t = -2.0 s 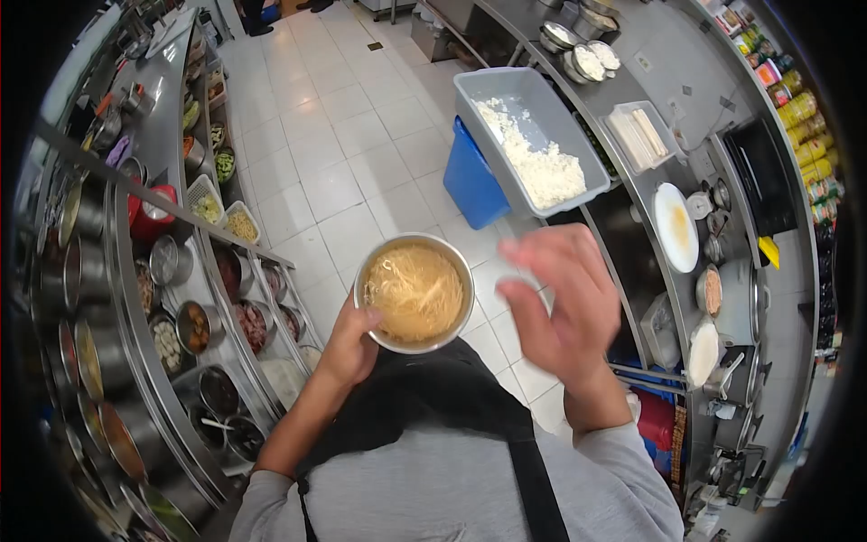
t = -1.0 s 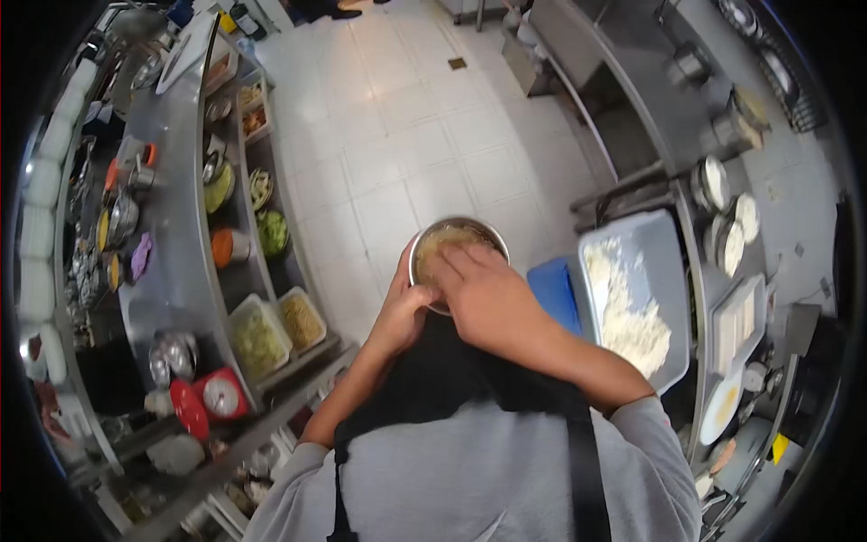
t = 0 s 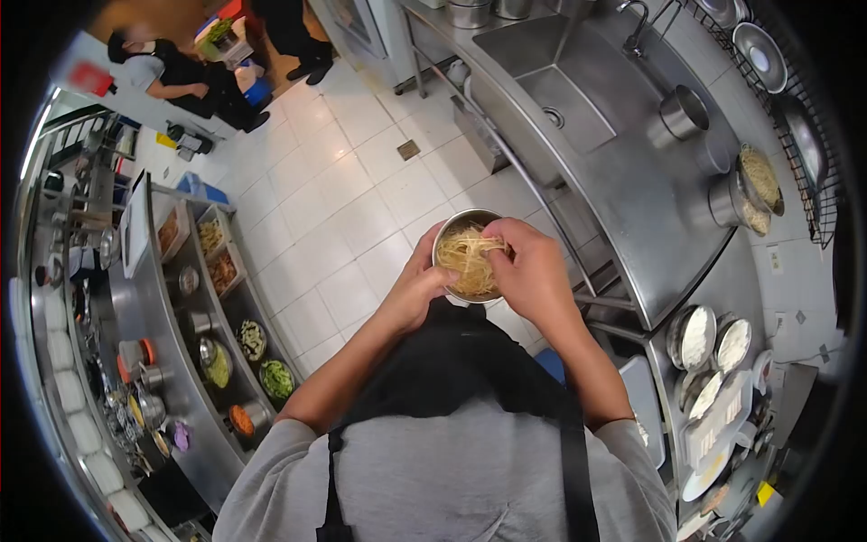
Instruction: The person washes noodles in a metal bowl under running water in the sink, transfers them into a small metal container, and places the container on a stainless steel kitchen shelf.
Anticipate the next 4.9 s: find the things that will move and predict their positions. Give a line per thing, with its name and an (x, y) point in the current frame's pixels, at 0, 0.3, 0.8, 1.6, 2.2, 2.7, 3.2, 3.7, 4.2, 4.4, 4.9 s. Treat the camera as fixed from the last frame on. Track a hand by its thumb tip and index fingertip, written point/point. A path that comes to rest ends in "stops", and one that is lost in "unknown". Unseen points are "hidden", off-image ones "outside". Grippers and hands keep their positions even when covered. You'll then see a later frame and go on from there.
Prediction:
small round metal container: (473, 256) (507, 171) (522, 92) (559, 68) (557, 57) (554, 59) (568, 91) (565, 77) (561, 82) (566, 78) (594, 47)
bunch of yellow noodles: (469, 257) (508, 168) (519, 77) (562, 50) (557, 57) (555, 59) (568, 91) (565, 77) (562, 82) (567, 79) (594, 47)
large perforated metal bowl: (802, 142) (802, 142) (802, 142) (802, 142) (802, 142) (802, 142) (805, 130) (813, 130) (824, 156) (823, 181) (645, 126)
left hand: (452, 272)/(450, 225) (485, 174)/(487, 153) (503, 86)/(507, 82) (548, 56)/(553, 60) (547, 48)/(550, 52) (545, 46)/(548, 56) (562, 75)/(568, 89) (558, 63)/(566, 78) (552, 71)/(561, 83) (556, 68)/(563, 79) (587, 38)/(584, 41)
right hand: (494, 249)/(492, 234) (530, 152)/(527, 147) (536, 62)/(535, 50) (573, 48)/(568, 39) (641, 45)/(649, 50) (620, 85)/(631, 81) (803, 146)/(813, 150) unknown

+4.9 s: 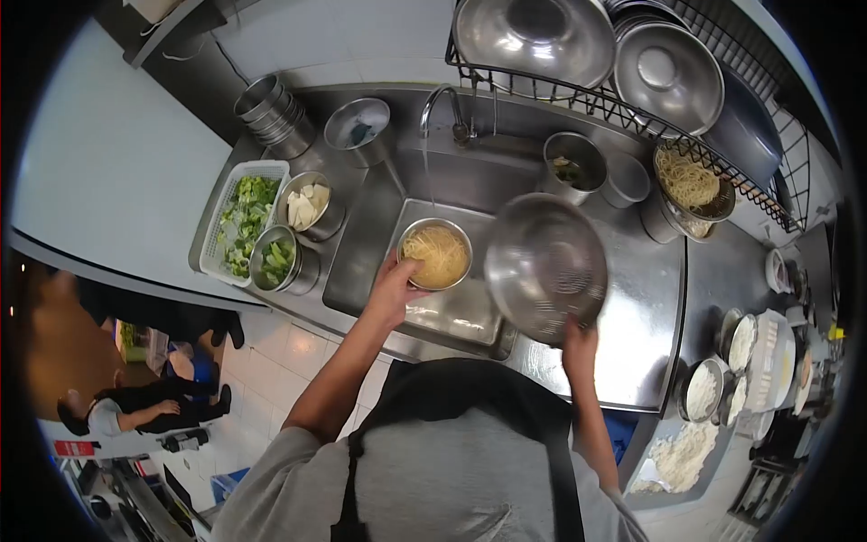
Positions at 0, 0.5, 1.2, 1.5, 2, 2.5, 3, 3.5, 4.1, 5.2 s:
small round metal container: (435, 255) (416, 220) (388, 195) (376, 235) (436, 200) (423, 192) (425, 181) (429, 182) (379, 192) hidden
bunch of yellow noodles: (435, 255) (439, 248) (426, 239) (473, 249) (491, 236) (475, 247) (467, 255) (458, 244) (450, 231) (415, 204)
large perforated metal bowl: (546, 268) (423, 226) (435, 229) (480, 243) (500, 231) (478, 242) (474, 248) (464, 237) (458, 225) (420, 197)
left hand: (419, 262)/(418, 246) (425, 251)/(413, 200) (376, 201)/(342, 176) (360, 235)/(354, 240) (420, 198)/(415, 199) (410, 198)/(417, 200) (413, 184)/(423, 189) (419, 195)/(409, 163) (367, 205)/(349, 192) (405, 227)/(411, 226)
right hand: (572, 316)/(574, 304) (454, 254)/(445, 261) (464, 260)/(458, 263) (503, 267)/(500, 270) (522, 256)/(521, 261) (501, 264)/(502, 269) (496, 270)/(497, 273) (487, 260)/(484, 266) (477, 249)/(476, 253) (468, 145)/(489, 135)

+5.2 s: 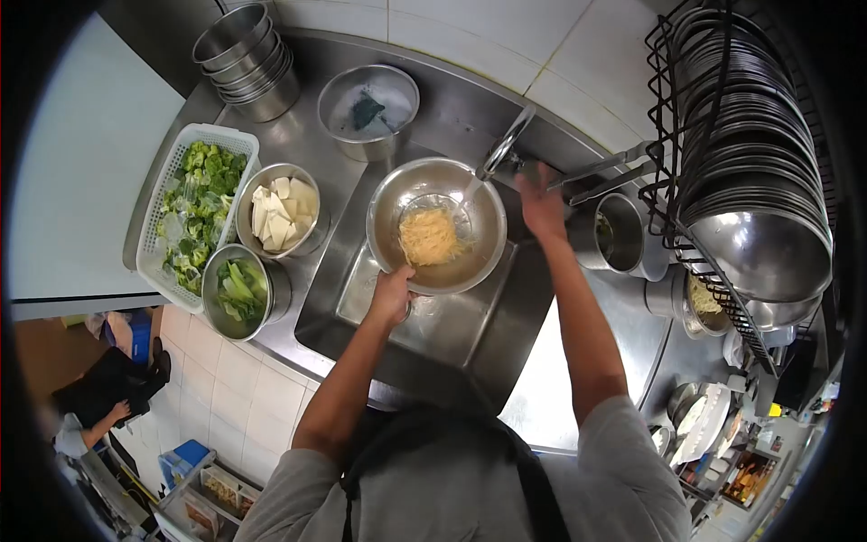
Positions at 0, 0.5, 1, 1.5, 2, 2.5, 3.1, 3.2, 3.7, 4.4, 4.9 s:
bunch of yellow noodles: (429, 236) (438, 232) (441, 249) (439, 228) (427, 244) (427, 235) (430, 236) (430, 234) (442, 236) (429, 238) (426, 242)
large perforated metal bowl: (436, 226) (447, 222) (458, 240) (454, 233) (441, 248) (444, 240) (444, 240) (440, 238) (456, 240) (445, 242) (440, 244)
metal faucet handle: (520, 165) (505, 155) stops
left hand: (414, 269)/(417, 260) (424, 260)/(427, 255) (422, 273)/(427, 267) (423, 268)/(425, 265) (412, 280)/(412, 278) (419, 276)/(413, 268) (417, 274)/(408, 265) (414, 274)/(407, 266) (424, 275)/(424, 271) (416, 275)/(414, 269) (409, 276)/(410, 273)
right hand: (515, 180)/(538, 170) (510, 198)/(516, 171) (448, 251)/(446, 224) (451, 227)/(455, 192) (443, 235)/(456, 229) (442, 235)/(455, 198) (446, 237)/(451, 203) (452, 231)/(456, 196) (453, 223)/(459, 199) (443, 225)/(443, 205) (443, 232)/(445, 203)

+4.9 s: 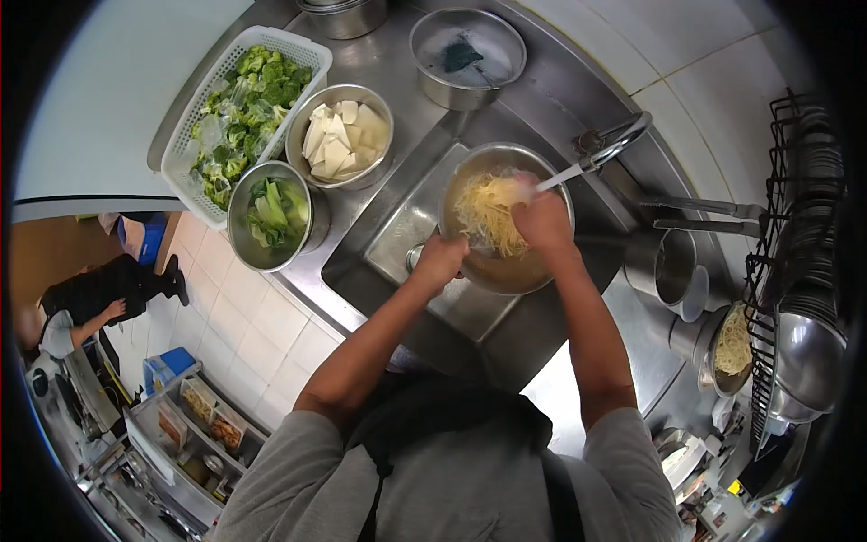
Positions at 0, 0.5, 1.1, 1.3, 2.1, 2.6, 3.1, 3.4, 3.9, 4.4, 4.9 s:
bunch of yellow noodles: (493, 211) (493, 201) (509, 205) (501, 202) (504, 208) (502, 215) (497, 202) (506, 196) (508, 205) (512, 210) (480, 195)
large perforated metal bowl: (507, 218) (513, 219) (513, 220) (512, 219) (513, 220) (514, 227) (514, 217) (516, 209) (517, 218) (525, 221) (495, 211)
left hand: (466, 243)/(466, 239) (475, 244)/(471, 234) (478, 246)/(477, 241) (476, 247)/(475, 244) (478, 248)/(473, 238) (474, 255)/(465, 234) (478, 246)/(469, 233) (482, 243)/(477, 234) (481, 246)/(478, 238) (488, 246)/(487, 246) (462, 241)/(456, 231)
right hand: (514, 207)/(523, 177) (506, 219)/(510, 182) (516, 215)/(528, 183) (512, 217)/(522, 193) (517, 210)/(525, 200) (504, 212)/(523, 189) (516, 223)/(523, 188) (531, 213)/(544, 175) (527, 211)/(533, 187) (530, 220)/(535, 193) (496, 204)/(502, 187)

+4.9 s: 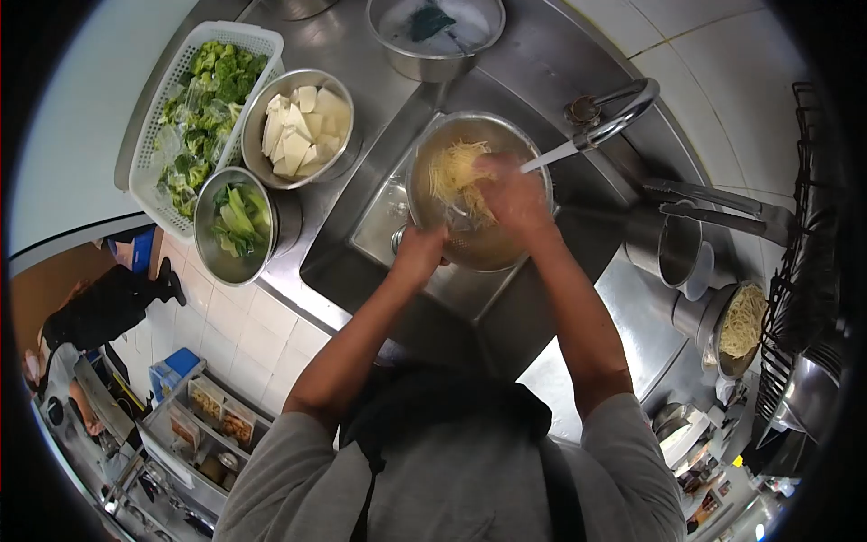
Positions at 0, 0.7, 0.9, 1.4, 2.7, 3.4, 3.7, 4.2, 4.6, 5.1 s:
bunch of yellow noodles: (462, 175) (473, 186) (480, 187) (495, 193) (502, 184) (508, 184) (504, 190) (490, 191) (500, 193) (498, 191)
large perforated metal bowl: (480, 191) (485, 195) (497, 200) (500, 204) (509, 191) stops
left hand: (445, 229)/(439, 215) (451, 230)/(437, 209) (462, 236)/(451, 219) (466, 238)/(457, 220) (472, 223)/(459, 203) (467, 227)/(456, 205) (469, 230)/(460, 207) (472, 230)/(464, 208) (473, 226)/(477, 227) (471, 228)/(466, 213)
right hand: (481, 184)/(486, 165) (499, 180)/(508, 165) (499, 198)/(510, 160) (523, 189)/(536, 156) (529, 150)/(541, 143) (543, 161)/(550, 149) (533, 183)/(536, 169) (508, 186)/(513, 170) (527, 173)/(531, 155) (532, 172)/(541, 158)

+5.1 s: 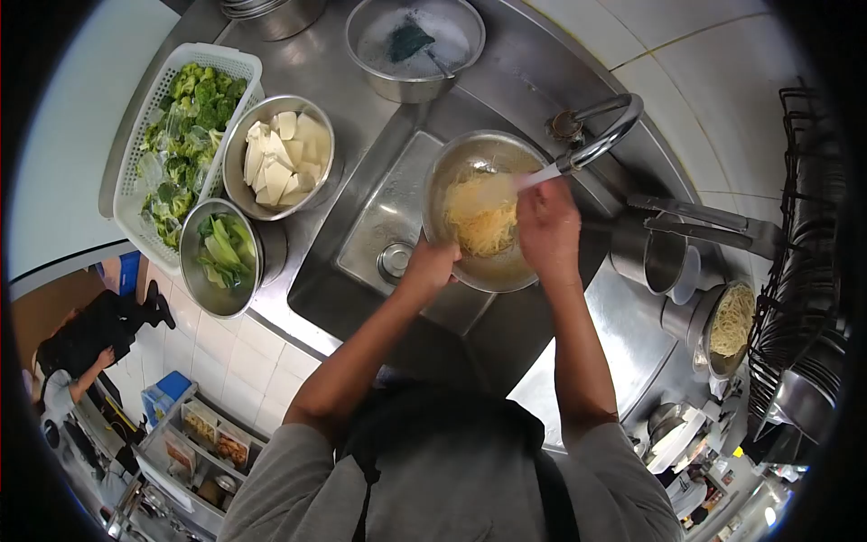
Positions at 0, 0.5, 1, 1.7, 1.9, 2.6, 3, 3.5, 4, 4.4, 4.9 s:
bunch of yellow noodles: (481, 213) (479, 204) (460, 199) (471, 210) (470, 208) (469, 203) (504, 202) (472, 189) (471, 197) (466, 217) (492, 198)
large perforated metal bowl: (493, 211) (493, 215) (483, 212) (487, 221) (482, 217) (489, 219) (486, 221) (471, 214) (475, 215) (493, 225) (491, 214)
left hand: (456, 251)/(450, 235) (458, 249)/(459, 243) (449, 250)/(449, 244) (450, 258)/(448, 245) (447, 256)/(445, 244) (454, 264)/(459, 262) (452, 259)/(446, 244) (440, 256)/(427, 236) (443, 255)/(445, 248) (456, 268)/(449, 248) (457, 252)/(451, 236)
right hand: (514, 195)/(524, 179) (517, 192)/(520, 180) (481, 208)/(483, 189) (498, 192)/(500, 180) (501, 196)/(500, 188) (489, 215)/(496, 185) (509, 196)/(517, 175) (493, 187)/(498, 163) (489, 193)/(494, 174) (463, 213)/(472, 179) (509, 190)/(513, 175)

